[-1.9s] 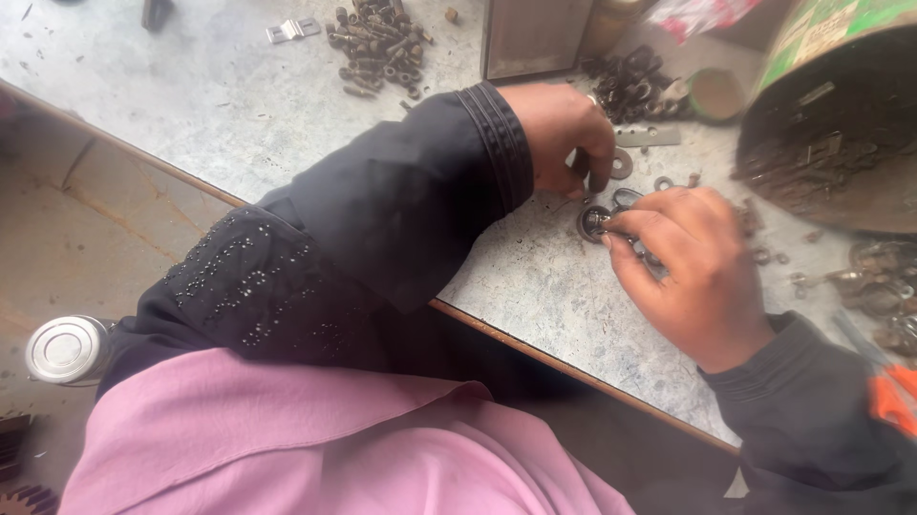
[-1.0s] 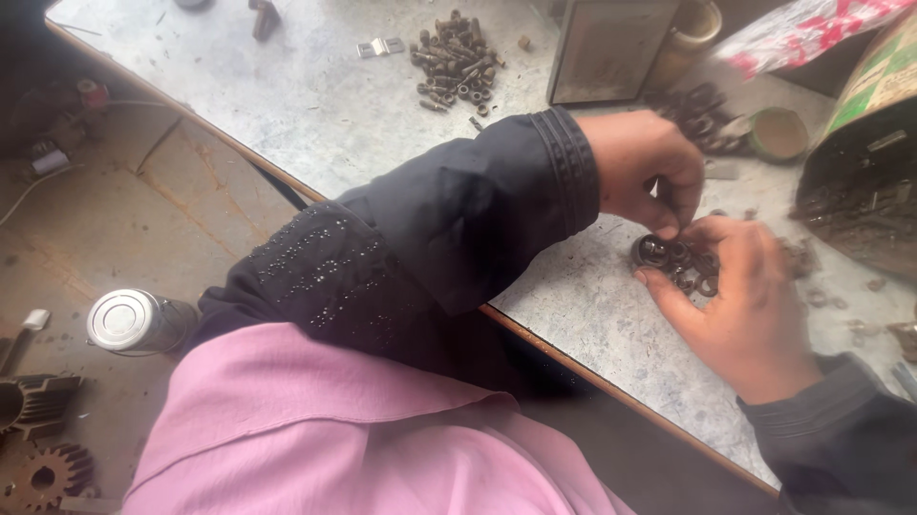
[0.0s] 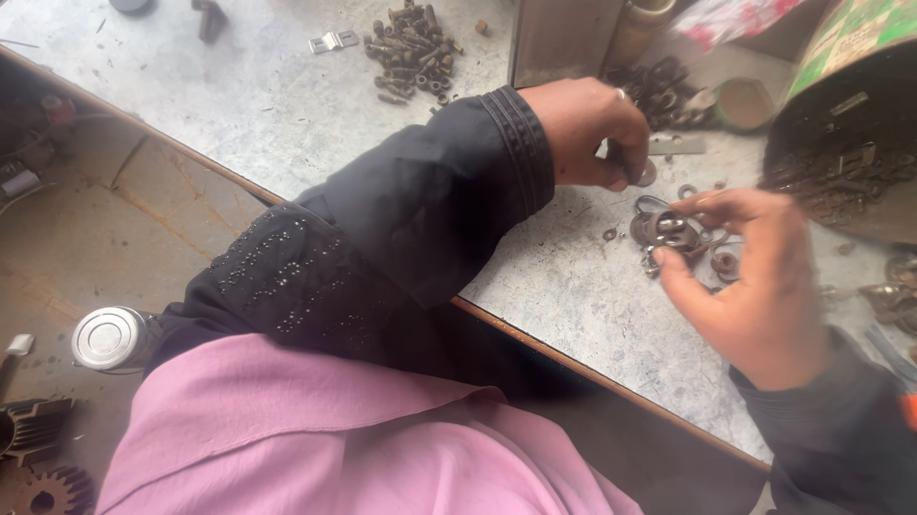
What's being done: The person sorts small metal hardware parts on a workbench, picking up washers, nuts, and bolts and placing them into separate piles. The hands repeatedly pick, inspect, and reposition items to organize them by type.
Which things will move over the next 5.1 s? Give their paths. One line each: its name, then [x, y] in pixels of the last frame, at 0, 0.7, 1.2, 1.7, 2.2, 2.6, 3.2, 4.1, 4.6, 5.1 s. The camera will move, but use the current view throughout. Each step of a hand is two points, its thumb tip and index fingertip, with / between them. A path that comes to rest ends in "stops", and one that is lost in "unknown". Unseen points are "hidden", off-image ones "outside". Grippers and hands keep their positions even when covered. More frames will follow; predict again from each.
round dark metal bearing assembly: [669, 233] [616, 269] [652, 253] [652, 250] [663, 245] [651, 235] [635, 237] [648, 229] stops
left hand: [620, 184]/[632, 173] [613, 218]/[619, 210] [639, 250]/[648, 239] [634, 256]/[645, 246] [649, 253]/[661, 235] [657, 215]/[655, 204] [650, 213]/[652, 205] [659, 210]/[661, 202] stops
right hand: [667, 258]/[718, 207] [622, 298]/[637, 246] [640, 278]/[685, 223] [635, 275]/[684, 226] [642, 264]/[697, 222] [644, 263]/[693, 219] [639, 264]/[667, 234] [677, 241]/[678, 224] [670, 243]/[678, 221] [662, 244]/[669, 223]

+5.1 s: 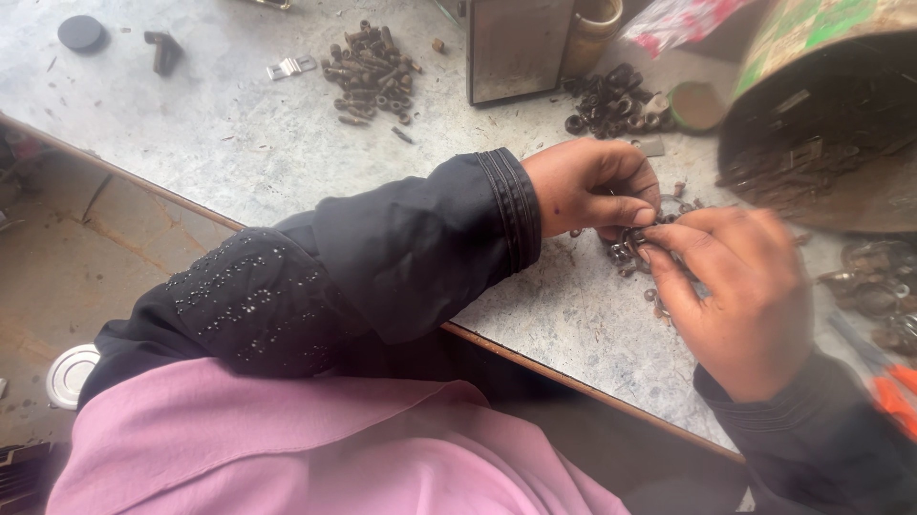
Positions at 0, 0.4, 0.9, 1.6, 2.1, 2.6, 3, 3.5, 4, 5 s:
round dark metal bearing assembly: [636, 236] [638, 230] [674, 211] [675, 208] [674, 206] stops
left hand: [651, 218]/[650, 210] [653, 209]/[653, 204] [668, 187]/[673, 181] [672, 185]/[678, 176] [672, 184]/[676, 173] [672, 183]/[675, 174] [672, 182]/[675, 173] [671, 184]/[673, 175] [673, 179]/[674, 169] [677, 176]/[677, 169]
right hand: [653, 255]/[659, 234] [659, 256]/[645, 228] [701, 235]/[702, 214] [695, 225]/[699, 203] [693, 224]/[694, 209] [688, 222]/[702, 211] [684, 224]/[712, 200] [674, 227]/[704, 202] [694, 225]/[702, 199] [804, 183]/[803, 169]

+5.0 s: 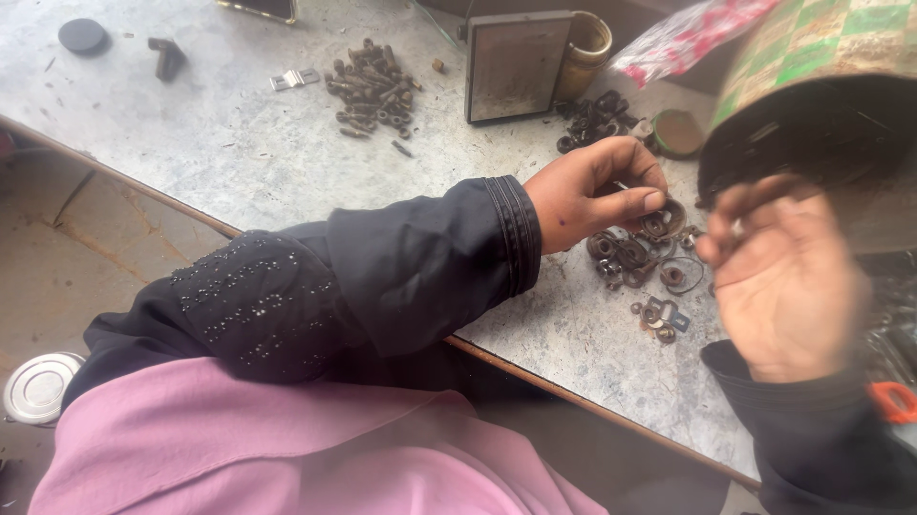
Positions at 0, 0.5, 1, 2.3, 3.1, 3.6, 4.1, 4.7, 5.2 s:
left hand: [659, 198]/[659, 192] [662, 204]/[663, 194] [665, 209]/[668, 197] [664, 196]/[666, 188] [662, 197]/[660, 188] [664, 234]/[665, 219] [660, 208]/[665, 177] [648, 210]/[656, 200] [645, 190]/[658, 203]
right hand: [774, 208]/[772, 195] [657, 250]/[678, 227] [678, 231]/[688, 230] [673, 246]/[685, 210] [652, 242]/[679, 193] [650, 241]/[676, 202] [654, 242]/[673, 189] [704, 231]/[714, 201] [671, 240]/[673, 188]

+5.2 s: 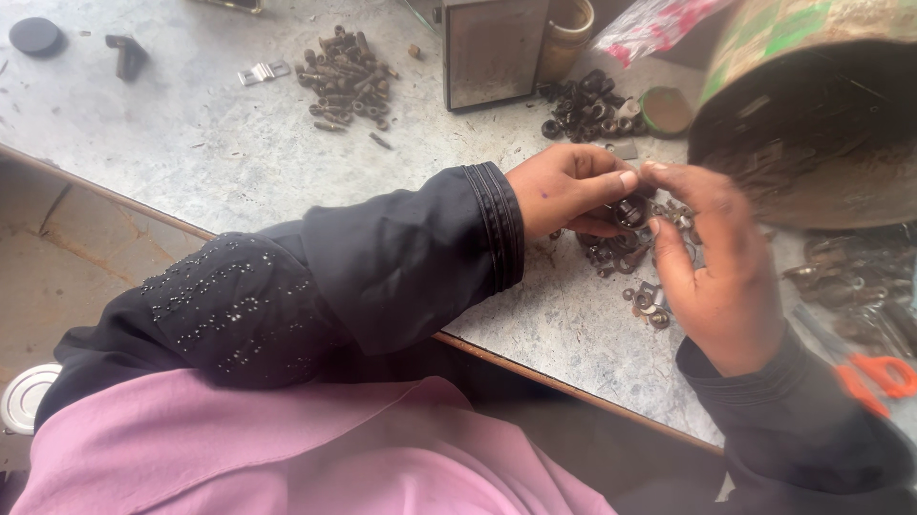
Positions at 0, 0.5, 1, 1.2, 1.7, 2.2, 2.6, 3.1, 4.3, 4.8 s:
round dark metal bearing assembly: [629, 210] [619, 229] [760, 279] [867, 298] [874, 290] hidden hidden hidden hidden hidden
left hand: [631, 172]/[645, 185] [615, 219]/[634, 185] [610, 190]/[623, 159] [610, 177]/[622, 149] [610, 183]/[621, 153] [606, 189]/[617, 166] [607, 201]/[619, 179] [634, 224]/[658, 210] [534, 248]/[548, 222] [589, 257]/[611, 250]
right hand: [658, 223]/[658, 170] [618, 259]/[632, 199] [749, 304]/[743, 254] [845, 318]/[845, 272] [856, 305]/[876, 268] [784, 307]/[782, 293] [686, 269]/[687, 246] [758, 310]/[750, 284] [750, 324]/[752, 303] [668, 363]/[668, 336]

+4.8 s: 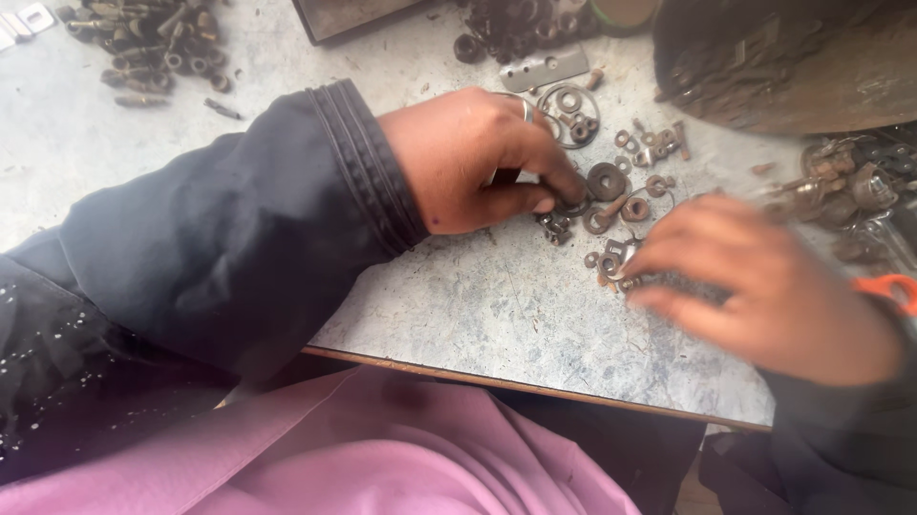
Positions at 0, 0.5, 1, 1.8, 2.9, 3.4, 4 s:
small slotted metal bracket: [625, 257] [637, 237] stops
left hand: [545, 203]/[571, 190] [542, 95]/[576, 78] [567, 105]/[598, 75] [597, 136]/[634, 110] outside outside outside
right hand: [647, 309]/[645, 277] [692, 229]/[690, 213] [613, 240]/[579, 217] [602, 290]/[593, 263] [662, 202]/[678, 169] [659, 197]/[670, 164] [659, 205]/[669, 168]

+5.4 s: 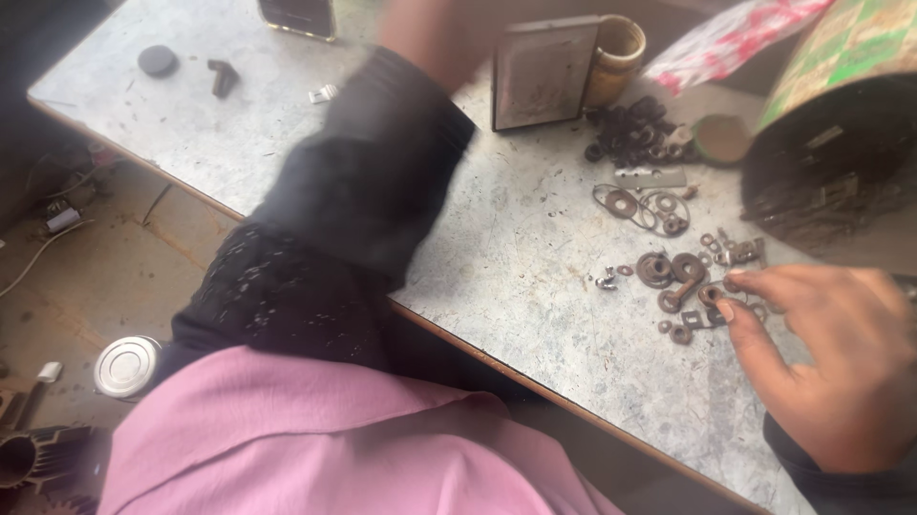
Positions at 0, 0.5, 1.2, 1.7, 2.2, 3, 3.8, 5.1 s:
small shiny metal fastener: [606, 282] [606, 282] [616, 276] [623, 272] hidden hidden hidden hidden
left hand: [542, 27]/[547, 19] [454, 13]/[451, 6] [621, 293]/[641, 268] [620, 266]/[652, 258] [578, 106]/[608, 107] [650, 220]/[699, 190] [650, 247]/[684, 216] [660, 360]/[705, 343]
right hand: [733, 309]/[745, 283] [723, 308]/[736, 283] [709, 325]/[707, 302] [704, 328]/[706, 306] [707, 326]/[708, 299] [691, 324]/[714, 272] outside [783, 366]/[787, 337]

